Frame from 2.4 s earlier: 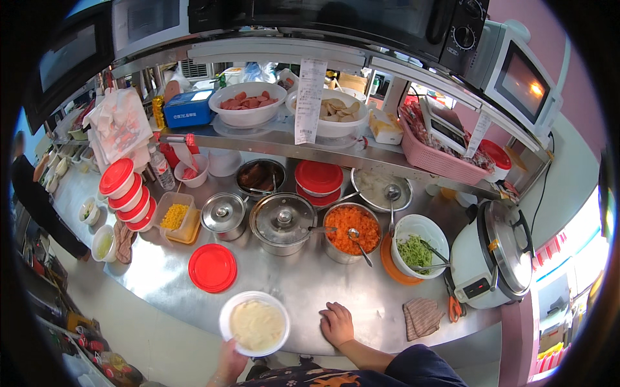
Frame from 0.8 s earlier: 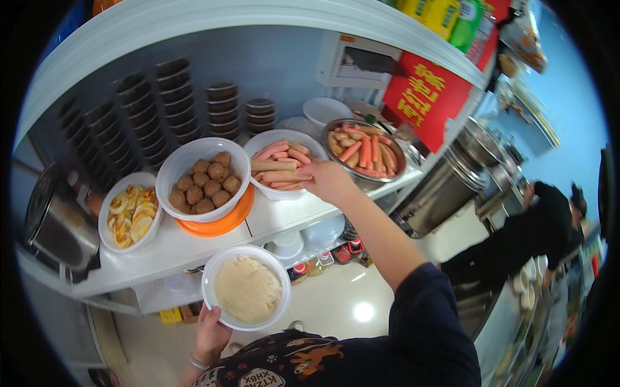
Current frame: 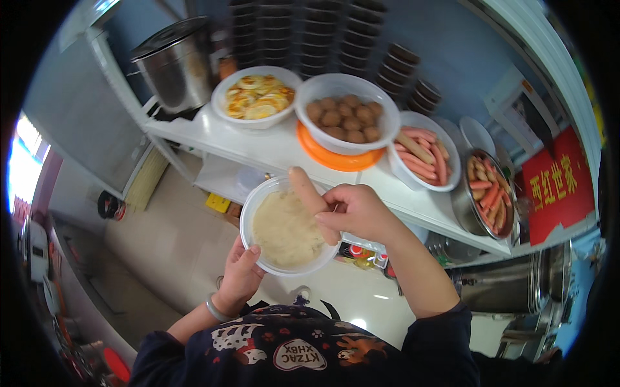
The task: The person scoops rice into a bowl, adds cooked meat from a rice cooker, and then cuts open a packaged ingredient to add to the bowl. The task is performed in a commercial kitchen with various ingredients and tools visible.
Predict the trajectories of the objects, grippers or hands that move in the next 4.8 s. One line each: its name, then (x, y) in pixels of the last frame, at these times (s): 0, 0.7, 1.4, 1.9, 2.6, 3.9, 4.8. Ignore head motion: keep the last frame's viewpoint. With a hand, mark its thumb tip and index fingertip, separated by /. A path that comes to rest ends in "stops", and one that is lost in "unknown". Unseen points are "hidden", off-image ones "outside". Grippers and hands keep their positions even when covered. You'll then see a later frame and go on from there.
white plastic bowl of rice: (290, 226) (86, 243) (56, 220) (65, 287) (75, 300) (88, 324) (88, 324)
pink sausage: (313, 204) (72, 248) (47, 227) (66, 293) (76, 306) (90, 330) (90, 330)
left hand: (255, 246)/(259, 223) (74, 259)/(83, 249) (51, 239)/(58, 234) (68, 296)/(71, 297) (78, 308)/(81, 310) (92, 341)/(94, 349) (101, 335)/(106, 342)
right hand: (319, 217)/(321, 209) (78, 226)/(79, 226) (48, 216)/(46, 218) (46, 230)/(46, 232) (65, 264)/(64, 270) unknown

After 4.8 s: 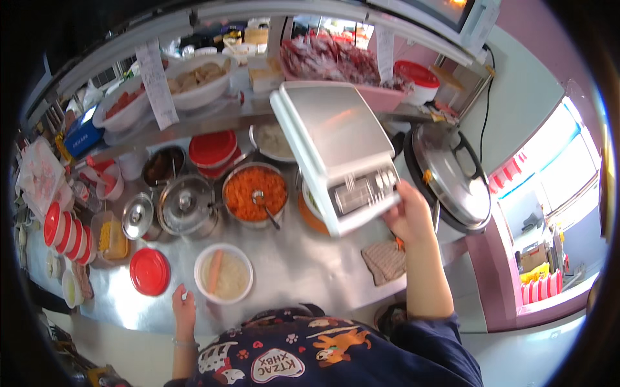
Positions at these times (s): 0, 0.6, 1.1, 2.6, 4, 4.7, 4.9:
white plastic bowl of rice: (224, 274) (236, 279) (273, 300) (328, 249) (337, 246) stops
pink sausage: (214, 272) (226, 277) (261, 298) (320, 245) (330, 242) stops
digital kitchen scale: (334, 155) (323, 270) (322, 271) (332, 276) (345, 271) stops
steel rice cooker lid: (450, 174) (450, 174) (450, 174) (450, 174) (450, 180) (521, 257) (515, 268)
white bowl of shredded cucumber: (310, 201) (310, 201) (348, 192) (335, 181) stops
left hand: (190, 292)/(184, 284) (214, 301)/(214, 300) (243, 324)/(245, 322) (300, 265)/(306, 266) (335, 292)/(336, 277) (335, 288)/(338, 279) (344, 284)/(350, 273)
right hand: (397, 178)/(388, 177) (352, 294)/(355, 290) (346, 214)/(344, 211) (342, 278)/(357, 253) (470, 163)/(472, 146) (541, 259)/(548, 245) (532, 268)/(538, 255)

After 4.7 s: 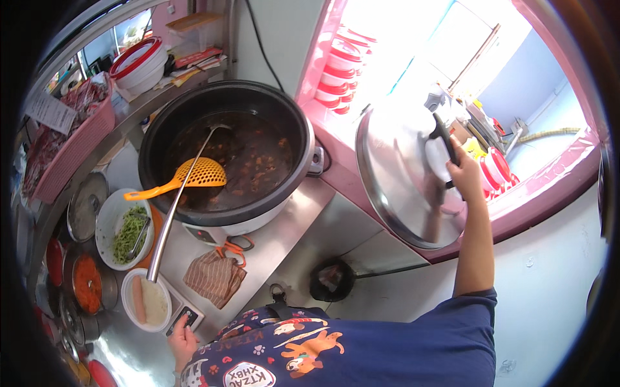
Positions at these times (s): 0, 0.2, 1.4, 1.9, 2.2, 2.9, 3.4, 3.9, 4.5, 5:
steel rice cooker lid: (411, 174) (416, 185) (389, 191) stops
long steel ladle: (179, 196) (179, 196) (247, 152) (271, 147) stops
orange slotted spoon: (189, 177) (189, 177) (189, 177) (170, 188) (215, 164) (246, 133) (228, 151) (278, 154) (227, 166) (230, 138)
left hand: (187, 329)/(186, 317) (188, 323)/(187, 310) (248, 280)/(259, 248) (193, 300)/(195, 282) (175, 329)/(173, 315) (182, 334)/(180, 322) (183, 336)/(182, 325) (188, 334)/(188, 324) (186, 332)/(186, 321) (181, 334)/(179, 324)
right hand: (451, 162)/(453, 136) (444, 172)/(445, 151) (273, 234)/(259, 207) (169, 199)/(149, 174) (167, 155)/(165, 149) (276, 104)/(271, 104) (263, 121)/(257, 121) (295, 117)/(292, 118) (246, 155)/(247, 157) (262, 132)/(261, 131)

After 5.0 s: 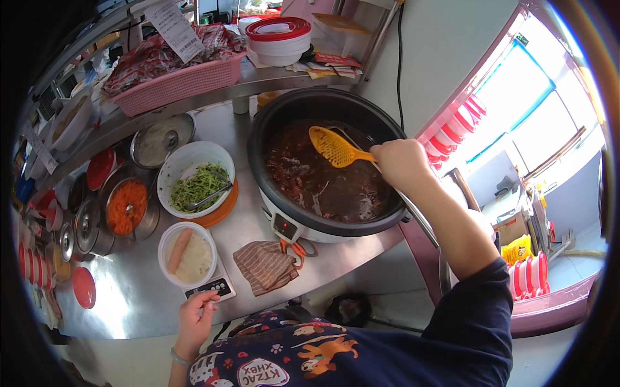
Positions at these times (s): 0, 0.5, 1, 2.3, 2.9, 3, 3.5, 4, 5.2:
orange slotted spoon: (339, 149) (316, 157) (353, 161) (329, 165) (361, 183) (357, 188) (364, 170) (363, 180) (370, 179)
portion of braised meat chunks: hidden (284, 160) hidden (303, 151) (346, 163) (342, 172) (352, 155) (351, 166) (359, 164)
left hand: (210, 303)/(215, 294) (210, 303)/(214, 294) (210, 302)/(215, 291) (187, 298)/(192, 290) (177, 292)/(167, 280) (176, 294)/(167, 281) (174, 297)/(163, 285) (176, 299)/(167, 286) (167, 295)/(158, 284)
right hand: (384, 164)/(382, 161) (368, 170)/(364, 167) (389, 166)/(386, 166) (374, 201)/(377, 202) (402, 226)/(408, 227) (402, 225)/(407, 225) (401, 216)/(405, 216) (395, 222)/(400, 213) (410, 220)/(413, 221)

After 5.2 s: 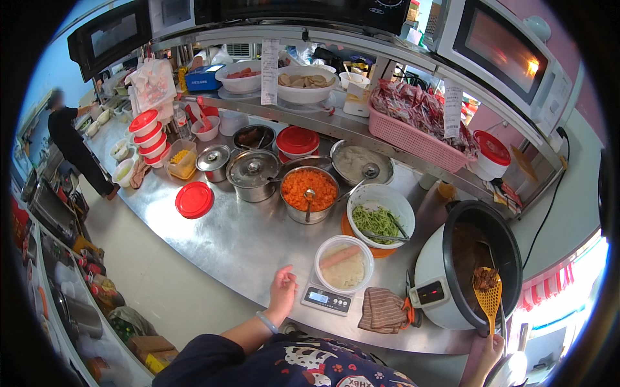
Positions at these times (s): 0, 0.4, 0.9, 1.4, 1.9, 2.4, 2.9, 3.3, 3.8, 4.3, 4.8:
pink sausage: (340, 256) (340, 256) (340, 256) (340, 256) (340, 256) (340, 256) (343, 252) stops
orange slotted spoon: (488, 293) (490, 289) (491, 289) (492, 290) (489, 292) (492, 290) (490, 292) (488, 293) (488, 293) (493, 291) (456, 267)
portion of braised meat chunks: (486, 280) (488, 276) (487, 276) (488, 275) (484, 278) (490, 275) (488, 277) (484, 278) (485, 278) (491, 276) (444, 246)
left hand: (298, 277)/(293, 263) outside unknown
right hand: (490, 337)/(491, 338) (493, 333)/(493, 335) (492, 334)/(493, 335) (495, 336)/(496, 335) (493, 336)/(493, 337) (493, 338)/(494, 339) (492, 338)/(492, 339) (492, 338)/(492, 339) (491, 339)/(493, 339) (496, 338)/(497, 337) (471, 323)/(474, 316)

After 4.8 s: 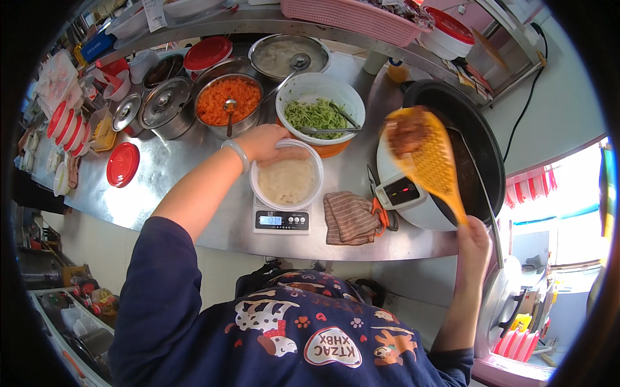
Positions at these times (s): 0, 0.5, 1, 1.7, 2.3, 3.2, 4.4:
pink sausage: (283, 155) (270, 161) (270, 162) (270, 161) (268, 161) (277, 159) (277, 159)
orange slotted spoon: (427, 158) (316, 175) (314, 175) (315, 178) (320, 174) (335, 170) (332, 171)
portion of braised meat chunks: (408, 133) (294, 169) (292, 172) (282, 178) (280, 184) stops
left hand: (297, 154)/(287, 141) (279, 153)/(289, 140) (281, 153)/(290, 140) (282, 154)/(289, 141) (284, 155)/(290, 141) (255, 145)/(260, 131) (260, 178)/(274, 170)
right hand: (458, 227)/(460, 219) (368, 210)/(373, 199) (370, 209)/(373, 197) (370, 208)/(373, 198) (377, 209)/(382, 197) (392, 213)/(397, 203) (386, 216)/(393, 205)

